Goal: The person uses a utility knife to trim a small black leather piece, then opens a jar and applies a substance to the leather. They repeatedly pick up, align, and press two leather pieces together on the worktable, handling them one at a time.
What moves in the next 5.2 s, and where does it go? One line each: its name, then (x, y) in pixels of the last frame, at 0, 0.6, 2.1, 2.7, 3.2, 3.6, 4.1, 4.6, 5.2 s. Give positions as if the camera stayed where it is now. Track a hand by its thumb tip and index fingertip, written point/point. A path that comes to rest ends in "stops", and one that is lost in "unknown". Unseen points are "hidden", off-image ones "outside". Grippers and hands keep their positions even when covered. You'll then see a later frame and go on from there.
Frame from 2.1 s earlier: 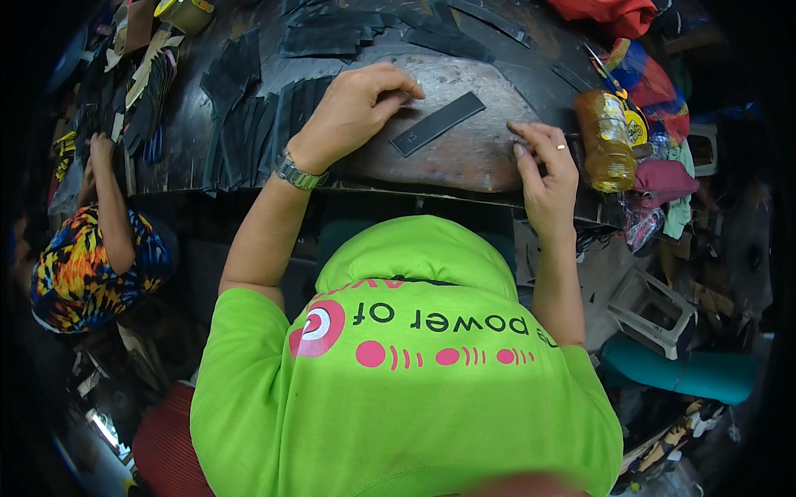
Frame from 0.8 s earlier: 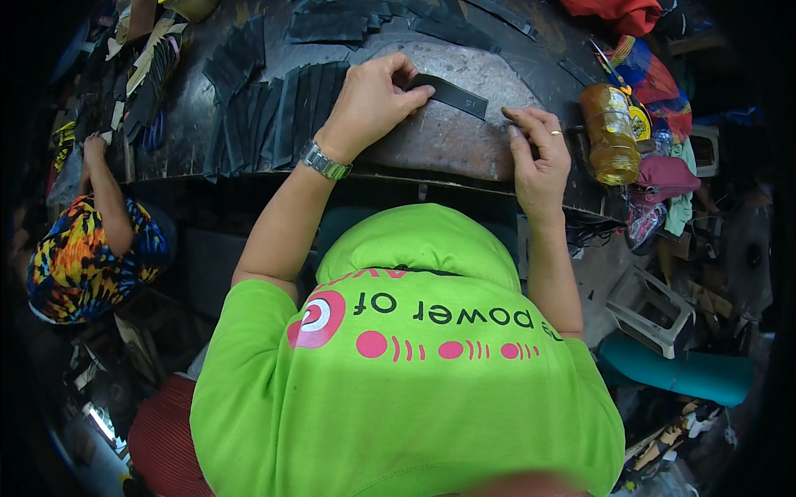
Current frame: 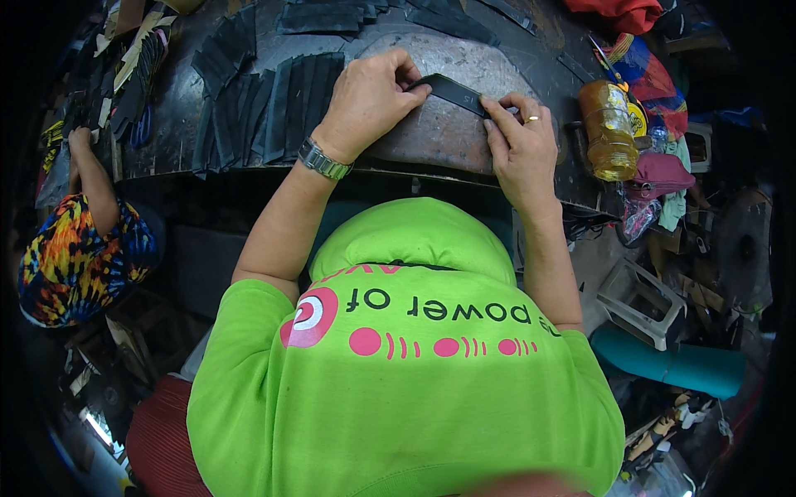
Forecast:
black leather strip: (450, 92) (444, 70) (498, 6) stops
black leather strip: hidden hidden (464, 29) (468, 68) (437, 105) (450, 115) (451, 115) (438, 129) (447, 115)
left hand: (427, 89)/(410, 78) (427, 64)/(417, 57) (443, 33)/(451, 15) (447, 61)/(453, 56) (415, 116)/(420, 104) (451, 125)/(462, 106) (451, 124)/(463, 101) (427, 139)/(430, 133) (451, 115)/(457, 111)
right hand: (491, 125)/(485, 102) (510, 127)/(517, 96) (516, 128)/(534, 97) (586, 193)/(604, 170) (580, 203)/(578, 179) (497, 157)/(489, 127) (495, 158)/(498, 121) (509, 159)/(536, 123) (510, 152)/(513, 128)

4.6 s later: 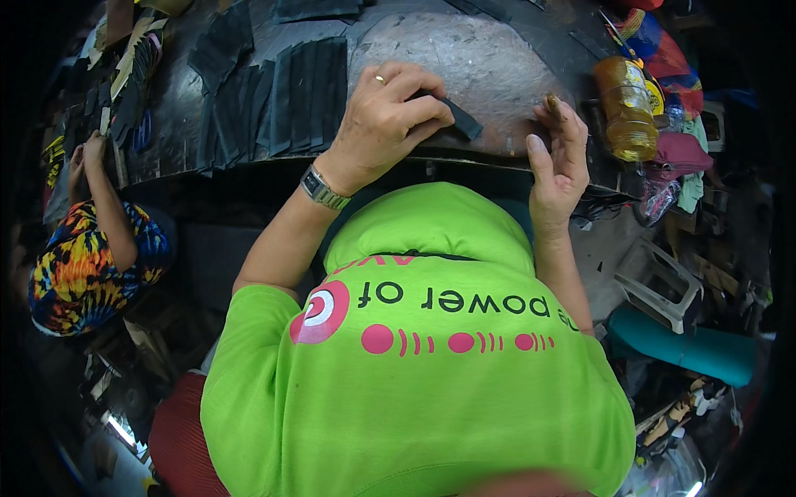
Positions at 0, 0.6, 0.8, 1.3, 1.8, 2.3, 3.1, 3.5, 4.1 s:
black leather strip: (450, 111) (452, 95) (424, 63) (449, 96) (428, 85) (456, 98) (449, 96) outside outside
left hand: (439, 121)/(442, 115) (463, 95)/(469, 90) (470, 96)/(476, 93) (451, 97)/(467, 64) (463, 153)/(466, 141) (452, 100)/(461, 82) (453, 93)/(455, 81) outside outside
right hand: (526, 140)/(552, 101) (526, 132)/(529, 107) (527, 132)/(529, 108) (515, 133)/(511, 108) (514, 131)/(510, 107) (504, 132)/(494, 107) (520, 140)/(517, 109) (527, 115)/(546, 79) (518, 116)/(533, 83)

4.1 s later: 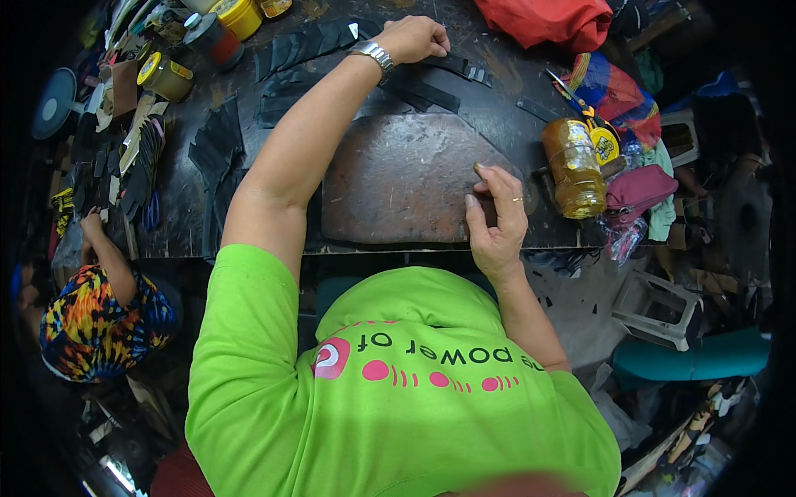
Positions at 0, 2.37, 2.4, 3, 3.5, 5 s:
black leather strip: hidden (418, 183) (419, 183) (415, 178) (429, 188) (417, 201)
left hand: (442, 54)/(444, 48) (408, 185)/(417, 164) (407, 187)/(417, 164) (416, 175)/(414, 156) (419, 188)/(423, 170) (373, 203)/(380, 184)
right hand: (472, 199)/(479, 168) (475, 187)/(470, 158) (475, 187)/(472, 156) (472, 190)/(484, 149) (465, 190)/(480, 140) (468, 208)/(476, 153)

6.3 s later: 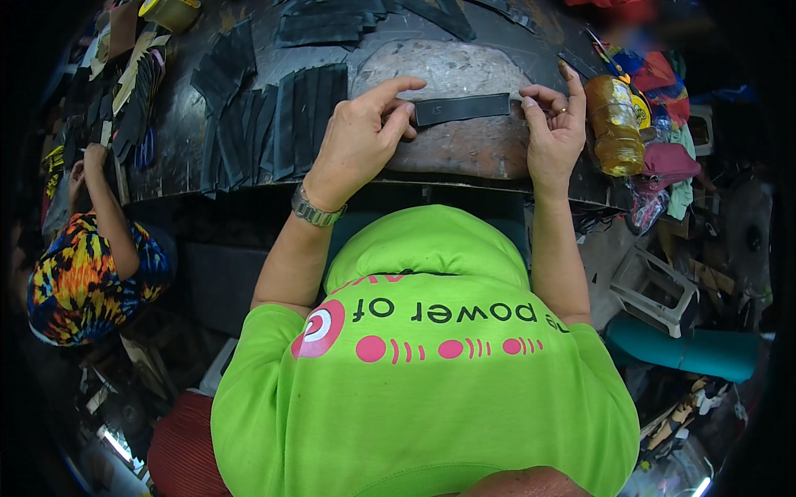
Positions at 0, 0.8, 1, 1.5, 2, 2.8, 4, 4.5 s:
black leather strip: (461, 108) (460, 108) (460, 108) (461, 108) (460, 108) (459, 110) (460, 136) (463, 144)
left hand: (407, 107)/(420, 85) (400, 113)/(407, 78) (405, 120)/(409, 90) (411, 120)/(412, 98) (413, 122)/(413, 97) (416, 128)/(411, 104) (409, 149)/(414, 139) (409, 152)/(412, 141)
right hand: (526, 99)/(559, 64) (511, 107)/(539, 59) (518, 105)/(546, 62) (523, 105)/(553, 65) (513, 109)/(542, 62) (512, 111)/(533, 62) (517, 158)/(536, 126) (519, 165)/(546, 134)

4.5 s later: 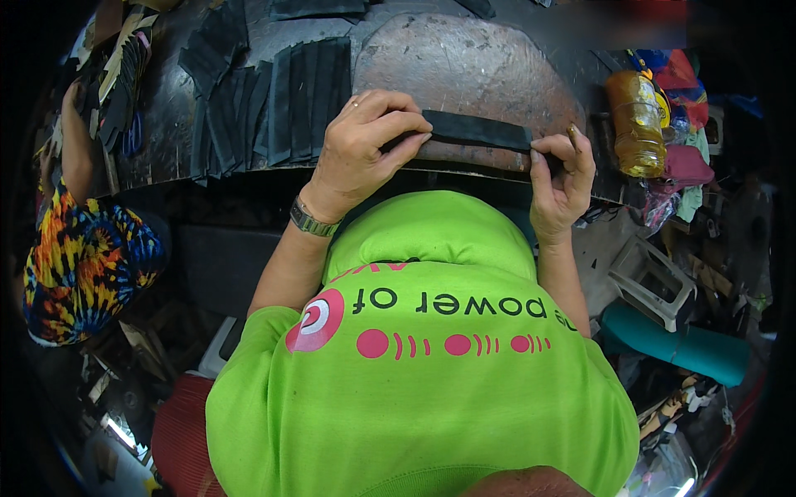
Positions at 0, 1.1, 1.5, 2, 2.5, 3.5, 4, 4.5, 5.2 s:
black leather strip: (476, 129) (494, 108) (495, 102) (517, 102) (530, 102) (517, 104) stops
black leather strip: hidden hidden hidden outside outside (475, 6) (479, 38) (459, 58) (484, 53)
left hand: (417, 136)/(422, 124) (437, 110)/(438, 96) (434, 111)/(438, 93) (428, 103)/(435, 86) (435, 110)/(439, 90) (459, 3)/outside (444, 49)/(467, 35) (417, 91)/(433, 67) (492, 109)/(494, 85)
right hand: (534, 154)/(567, 126) (549, 107)/(572, 61) (563, 103)/(594, 70) (535, 129)/(565, 94) (527, 131)/(556, 95) (529, 132)/(562, 100) (528, 132)/(561, 100) (531, 130)/(560, 97) (534, 130)/(568, 100)

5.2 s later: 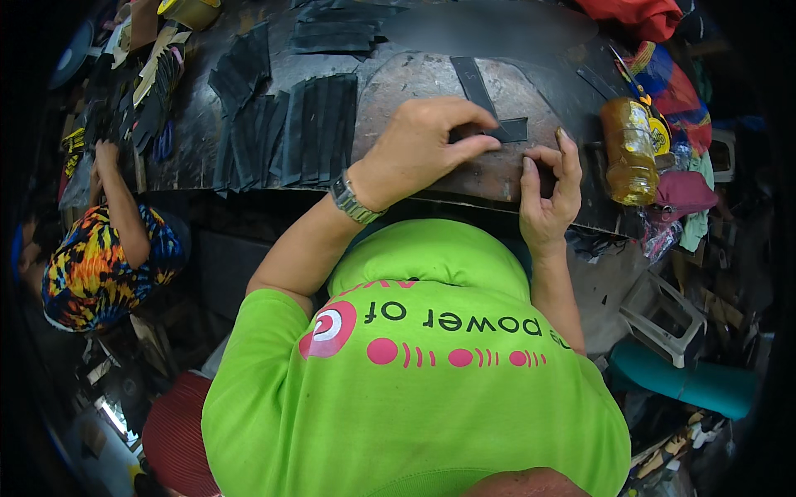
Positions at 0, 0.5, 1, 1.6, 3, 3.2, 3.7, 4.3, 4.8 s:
black leather strip: (474, 89) (483, 105) (488, 108) (498, 121) (466, 148) (461, 156) (457, 164) (452, 155) (498, 181)
left hand: (482, 142)/(485, 119) (459, 72)/(459, 56) (469, 78)/(475, 53) (469, 106)/(480, 75) (472, 136)/(477, 135) (474, 140)/(480, 138) (475, 143)/(479, 150) (461, 133)/(466, 131) (498, 168)/(503, 166)
right hand: (527, 162)/(557, 131) (529, 162)/(560, 131) (530, 159)/(560, 129) (518, 153)/(564, 105) (513, 150)/(502, 124) (507, 144)/(492, 124) (510, 159)/(491, 140) (540, 201)/(538, 184) (598, 223)/(621, 195)

